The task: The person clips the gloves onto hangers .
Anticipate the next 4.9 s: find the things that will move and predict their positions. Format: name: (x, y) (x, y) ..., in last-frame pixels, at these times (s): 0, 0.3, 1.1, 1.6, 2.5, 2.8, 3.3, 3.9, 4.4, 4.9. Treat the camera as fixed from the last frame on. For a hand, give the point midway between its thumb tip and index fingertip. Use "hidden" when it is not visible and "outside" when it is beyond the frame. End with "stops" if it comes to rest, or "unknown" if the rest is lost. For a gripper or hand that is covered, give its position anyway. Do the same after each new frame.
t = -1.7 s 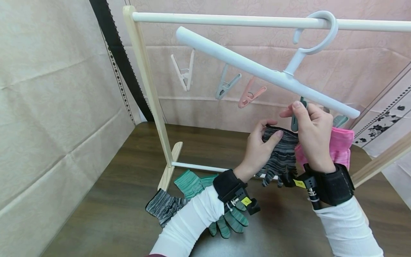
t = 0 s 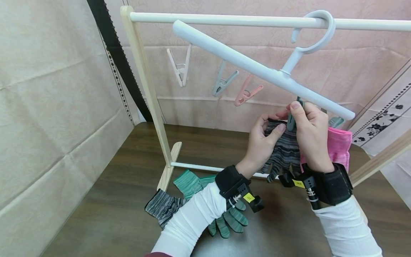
left hand: (279, 121) (280, 121) (278, 119) (274, 128) (259, 136) (253, 138) (231, 150) (218, 160) (210, 175) (202, 181)
right hand: (286, 106) (286, 106) (282, 116) (283, 121) (286, 126) (287, 128) (283, 130) stops

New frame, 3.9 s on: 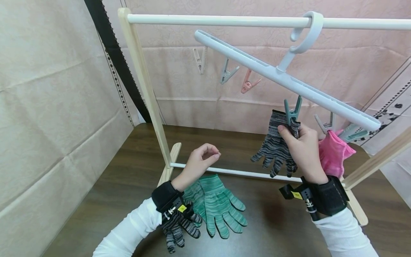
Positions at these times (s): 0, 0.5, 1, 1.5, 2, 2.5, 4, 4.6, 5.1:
left hand: (217, 154) (209, 169) (201, 175) (191, 177) (184, 181) (176, 184) (183, 198) (183, 195) (186, 193)

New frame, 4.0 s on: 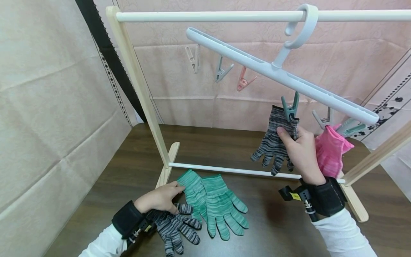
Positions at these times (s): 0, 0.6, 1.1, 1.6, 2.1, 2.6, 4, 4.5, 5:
gray striped glove: (276, 140) (276, 140) (275, 140) (274, 140) (274, 140) (274, 140) (277, 140) (280, 125) (280, 125)
gray striped glove: (175, 224) (177, 224) (180, 222) (180, 222) (179, 223) (182, 220) (182, 207) (182, 205) (181, 200)
left hand: (182, 199) (182, 196) (185, 193) (172, 200) (163, 212) (165, 204) (173, 184) (174, 182) (174, 179)
right hand: (277, 126) (277, 128) (276, 129) (276, 129) (276, 129) (275, 132) (281, 137) (289, 137) (295, 136)

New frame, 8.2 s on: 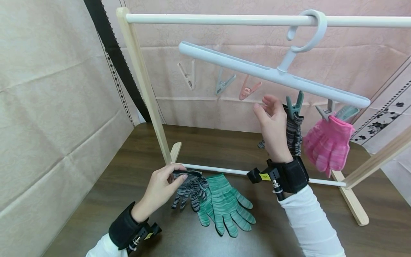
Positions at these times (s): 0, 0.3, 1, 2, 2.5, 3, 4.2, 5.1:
gray striped glove: (190, 188) (190, 188) hidden (191, 186) (195, 187) (196, 185) (205, 183) (218, 170)
pale blue clip hanger: (279, 76) (279, 76) (279, 77) (279, 75) (280, 75) (283, 77) (292, 79) (297, 78)
right hand: (259, 101) (258, 98) (252, 90) (248, 82) (244, 86) (243, 86) (250, 99) (257, 103)

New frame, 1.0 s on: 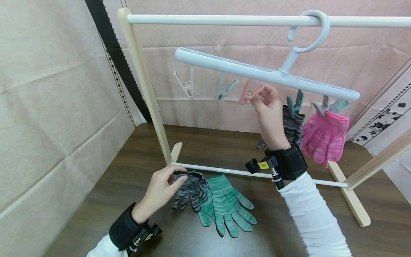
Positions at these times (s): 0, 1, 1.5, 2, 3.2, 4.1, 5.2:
gray striped glove: hidden (192, 186) (195, 187) (196, 186) (205, 184) (219, 171) (227, 166)
pale blue clip hanger: (280, 77) (279, 75) (281, 75) (284, 78) (293, 79) (298, 79) (297, 80)
right hand: (253, 90) (249, 83) (245, 86) (243, 86) (250, 99) (257, 104) (257, 105)

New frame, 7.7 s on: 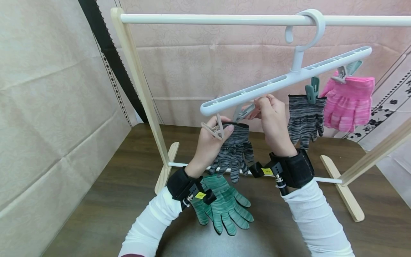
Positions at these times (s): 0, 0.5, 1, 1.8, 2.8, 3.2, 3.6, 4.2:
gray striped glove: (234, 149) (236, 146) (237, 145) (240, 147) (243, 146) (245, 144) (246, 142) (249, 141)
left hand: (230, 124) (232, 120) (233, 119) (239, 116) (242, 111) stops

